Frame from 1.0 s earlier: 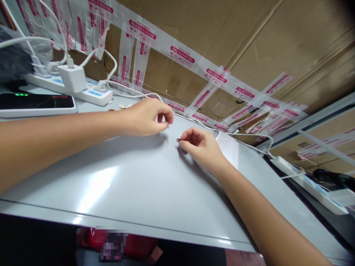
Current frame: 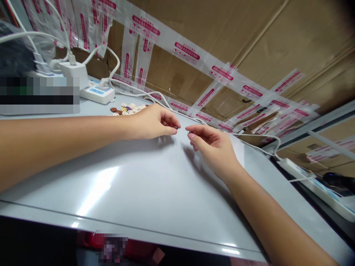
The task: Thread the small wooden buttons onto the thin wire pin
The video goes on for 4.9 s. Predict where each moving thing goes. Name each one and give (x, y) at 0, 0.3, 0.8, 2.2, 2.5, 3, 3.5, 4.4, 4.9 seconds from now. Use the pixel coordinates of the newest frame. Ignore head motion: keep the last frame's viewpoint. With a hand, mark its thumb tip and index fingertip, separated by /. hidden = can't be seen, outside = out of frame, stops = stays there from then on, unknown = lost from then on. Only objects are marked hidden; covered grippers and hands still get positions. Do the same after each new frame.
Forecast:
small dark brown button: (189, 132) (190, 130) (188, 130) (187, 132) (187, 132) (188, 133) (186, 134) (185, 140) (186, 138)
small reddish-brown button: (176, 129) (182, 132) (183, 134) hidden hidden (182, 134) (183, 136) hidden hidden
thin wire pin: hidden hidden (177, 125) hidden hidden hidden (179, 128) (182, 135) (169, 135)
left hand: (177, 134)/(179, 131) (183, 134)/(184, 130) (183, 139)/(187, 131) (186, 134)/(184, 135) (184, 134)/(183, 134) (183, 136)/(184, 134) (182, 139)/(186, 135) (183, 145)/(190, 145) (184, 143)/(189, 142)
right hand: (189, 136)/(186, 131) (189, 135)/(192, 132) (189, 133)/(189, 131) (187, 133)/(189, 132) (187, 134)/(189, 132) (188, 134)/(190, 132) (187, 134)/(187, 134) (186, 139)/(197, 137) (188, 139)/(192, 137)

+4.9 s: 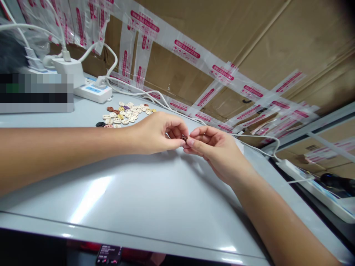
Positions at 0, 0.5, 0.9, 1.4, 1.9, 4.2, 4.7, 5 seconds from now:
small dark brown button: (185, 139) (186, 143) (209, 133) hidden hidden hidden hidden hidden
left hand: (184, 144)/(188, 144) (180, 145)/(183, 149) (176, 142)/(177, 136) (167, 137)/(164, 136) (164, 142)/(161, 142) (134, 113)/(135, 114) (138, 111)/(132, 114) (136, 110)/(131, 113)
right hand: (187, 141)/(192, 138) (183, 144)/(188, 139) (211, 140)/(212, 134) (229, 172)/(221, 173) (226, 164)/(221, 160) unknown

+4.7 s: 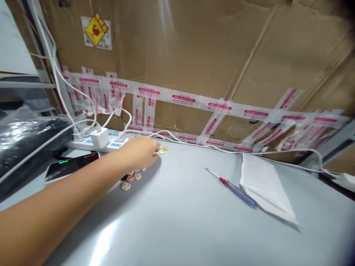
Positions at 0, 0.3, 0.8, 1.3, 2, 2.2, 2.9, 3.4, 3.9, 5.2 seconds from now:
blue and red screwdriver: (233, 188) (233, 188) (207, 169) (206, 158) (200, 163) (202, 160) (197, 168) (197, 170) (197, 173) hidden
small cream wooden button: hidden hidden hidden hidden hidden (184, 160) (189, 162) (191, 162) (192, 167) (198, 170)
left hand: (157, 155)/(152, 158) (155, 153)/(150, 158) (154, 161)/(154, 163) (184, 160)/(181, 158) (185, 167)/(185, 165) (187, 164)/(187, 160) (191, 163)/(192, 158) (194, 167)/(193, 162) (194, 170)/(193, 169) (196, 171)/(201, 173)

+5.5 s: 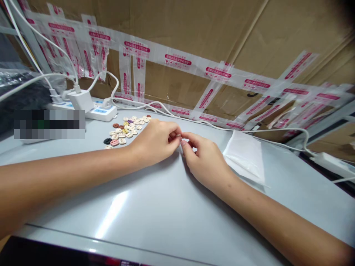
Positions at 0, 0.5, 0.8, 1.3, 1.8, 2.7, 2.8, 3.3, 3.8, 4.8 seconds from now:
thin wire pin: hidden hidden hidden hidden (177, 139) (172, 145) (171, 145) (178, 140) hidden hidden
left hand: (177, 138)/(181, 141) (179, 137)/(182, 140) (180, 139)/(182, 139) (177, 140)/(174, 140) (177, 142)/(177, 138) (167, 140)/(171, 146) (167, 139)/(171, 145) (174, 137)/(177, 141) (176, 135)/(174, 134) (171, 148)/(170, 153)
right hand: (184, 143)/(173, 140) (183, 143)/(173, 138) (183, 141)/(174, 137) (186, 139)/(180, 136) (184, 141)/(178, 136) (185, 144)/(177, 142) (185, 145)/(177, 142) (181, 144)/(171, 141) (181, 144)/(179, 134) (185, 142)/(180, 140)

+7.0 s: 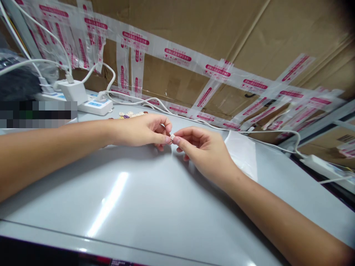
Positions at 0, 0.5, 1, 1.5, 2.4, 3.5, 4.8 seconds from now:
thin wire pin: (165, 128) (170, 129) (171, 138) hidden hidden hidden hidden
left hand: (172, 140)/(167, 136) (176, 140)/(175, 136) (165, 148)/(172, 145) (165, 149)/(170, 147) (165, 150)/(170, 145) (164, 149)/(170, 151) (162, 150)/(166, 154)
right hand: (173, 140)/(172, 140) (176, 141)/(173, 140) (178, 150)/(169, 150) (177, 151)/(168, 152) (178, 152)/(169, 153) (177, 153)/(169, 155) (176, 154)/(168, 158)

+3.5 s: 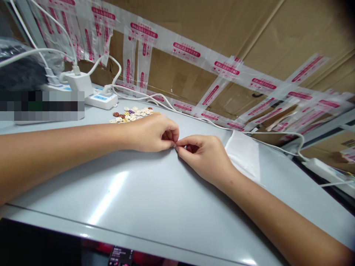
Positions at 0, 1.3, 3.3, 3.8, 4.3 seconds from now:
blue and red screwdriver: hidden hidden (206, 152) (202, 146) (215, 169)
right hand: (182, 149)/(174, 151) (181, 151)/(173, 154) (220, 164)/(201, 157) (211, 153)/(194, 149) (195, 134)/(181, 130)

